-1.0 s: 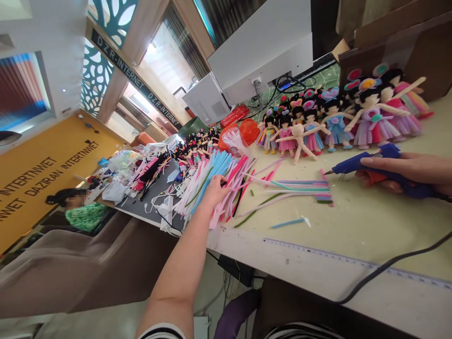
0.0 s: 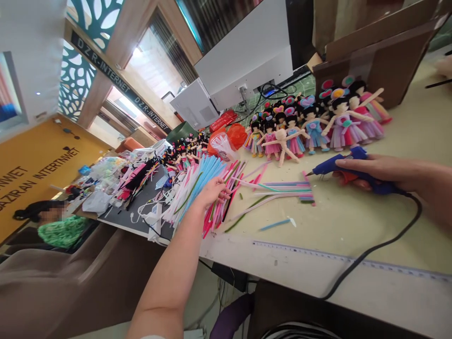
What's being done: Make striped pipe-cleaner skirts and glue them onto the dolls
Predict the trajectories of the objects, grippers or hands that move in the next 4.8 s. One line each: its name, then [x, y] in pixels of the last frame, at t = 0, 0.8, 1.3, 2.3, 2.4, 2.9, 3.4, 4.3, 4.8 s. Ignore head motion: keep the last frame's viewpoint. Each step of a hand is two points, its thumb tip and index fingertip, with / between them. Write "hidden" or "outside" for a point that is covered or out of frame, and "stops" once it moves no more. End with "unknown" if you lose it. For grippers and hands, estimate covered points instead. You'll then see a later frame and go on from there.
blue hot glue gun: [350, 163] [353, 158] [354, 153] [349, 161] stops
dark green pipe cleaner: hidden [274, 169] [258, 174] [254, 182] stops
left hand: [227, 187]/[225, 185] [267, 170]/[272, 173] [294, 176]/[297, 178] stops
right hand: [331, 164]/[337, 179] [334, 157]/[339, 170] [336, 155]/[342, 170] [330, 168]/[347, 181] [329, 168]/[347, 181] [327, 169]/[348, 178] stops

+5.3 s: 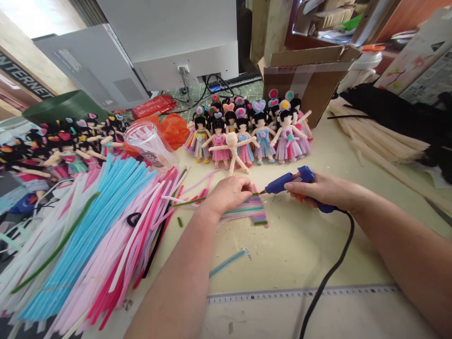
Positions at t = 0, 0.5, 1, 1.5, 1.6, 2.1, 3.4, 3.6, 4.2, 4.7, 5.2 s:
right hand: [279, 187]/[296, 196] [279, 188]/[291, 196] [276, 191]/[293, 199] [278, 191]/[293, 200] [277, 192]/[293, 201] [276, 194]/[291, 200] [277, 193]/[291, 199] [277, 194]/[292, 199] [277, 195]/[292, 201] [276, 195]/[290, 200] [277, 194]/[287, 198]

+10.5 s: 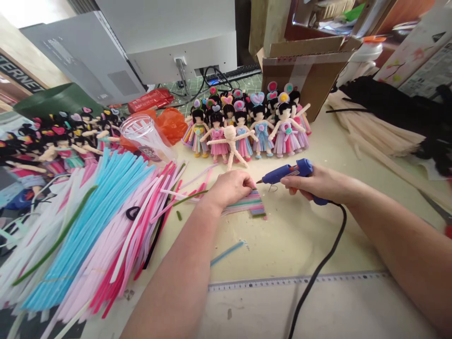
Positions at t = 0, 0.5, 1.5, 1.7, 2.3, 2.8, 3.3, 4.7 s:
blue hot glue gun: [296, 171] [318, 151] [330, 152] stops
dark green pipe cleaner: [200, 193] [195, 193] [192, 195] [190, 196] hidden hidden [202, 189] [194, 197]
left hand: [247, 190]/[252, 192] [250, 181]/[248, 188] [247, 179]/[247, 187] [248, 171]/[248, 178] [191, 193]/[196, 192] [197, 187]/[205, 190] [187, 190]/[192, 191] [253, 181]/[255, 180]
right hand: [278, 181]/[282, 185] [299, 158]/[301, 165] [324, 154]/[331, 154] [343, 162]/[346, 165] [267, 190]/[270, 195] [262, 180]/[265, 185] [260, 180]/[262, 183] [259, 181]/[259, 177]

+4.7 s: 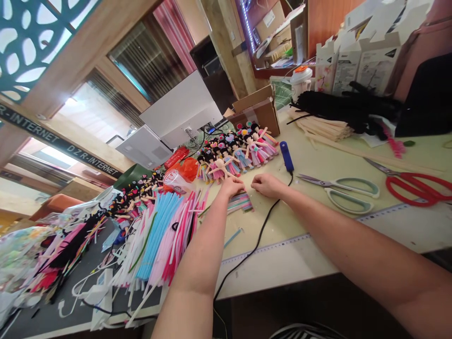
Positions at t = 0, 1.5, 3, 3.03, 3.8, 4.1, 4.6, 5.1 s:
dark green pipe cleaner: [207, 208] [213, 200] [209, 225] [209, 222] [221, 229] stops
striped pipe-cleaner skirt: [239, 202] [233, 187] [227, 195] [227, 194] [232, 206] stops
left hand: [244, 189]/[244, 188] [226, 174]/[228, 187] [242, 180]/[235, 184] [243, 180]/[235, 184] [241, 190]/[236, 193] stops
right hand: [248, 187]/[250, 185] [244, 187]/[249, 186] [240, 185]/[244, 186] [239, 185]/[244, 186] [236, 194]/[242, 194] [235, 194]/[241, 194] stops

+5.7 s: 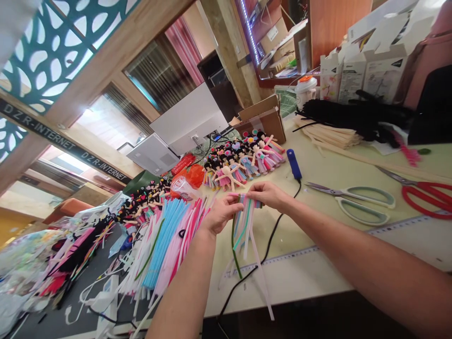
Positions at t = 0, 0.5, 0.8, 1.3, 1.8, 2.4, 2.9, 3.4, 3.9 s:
dark green pipe cleaner: [233, 238] [234, 236] [240, 214] [239, 199] [236, 205] [231, 215] [228, 207] [233, 211] hidden
striped pipe-cleaner skirt: [245, 212] [246, 209] [254, 190] [255, 182] [229, 185] [227, 196] [228, 196] [229, 196] [227, 202]
bare beige pipe-cleaner doll: [229, 175] [229, 175] [229, 177] [219, 172] [222, 167] [218, 172] [218, 173] [218, 174] [237, 207]
left hand: [249, 205]/[246, 200] [239, 194]/[240, 195] [231, 179]/[231, 185] [225, 173]/[224, 176] [229, 172]/[220, 173] [226, 186]/[228, 174] [221, 176]/[222, 175] [223, 177]/[222, 170] [231, 213]/[242, 193]
right hand: [242, 196]/[249, 200] [246, 195]/[252, 197] [256, 179]/[254, 177] [261, 173]/[259, 170] [232, 186]/[232, 179] [220, 179]/[224, 178] [226, 178]/[228, 181] [221, 180]/[223, 171] [236, 209]/[233, 195]

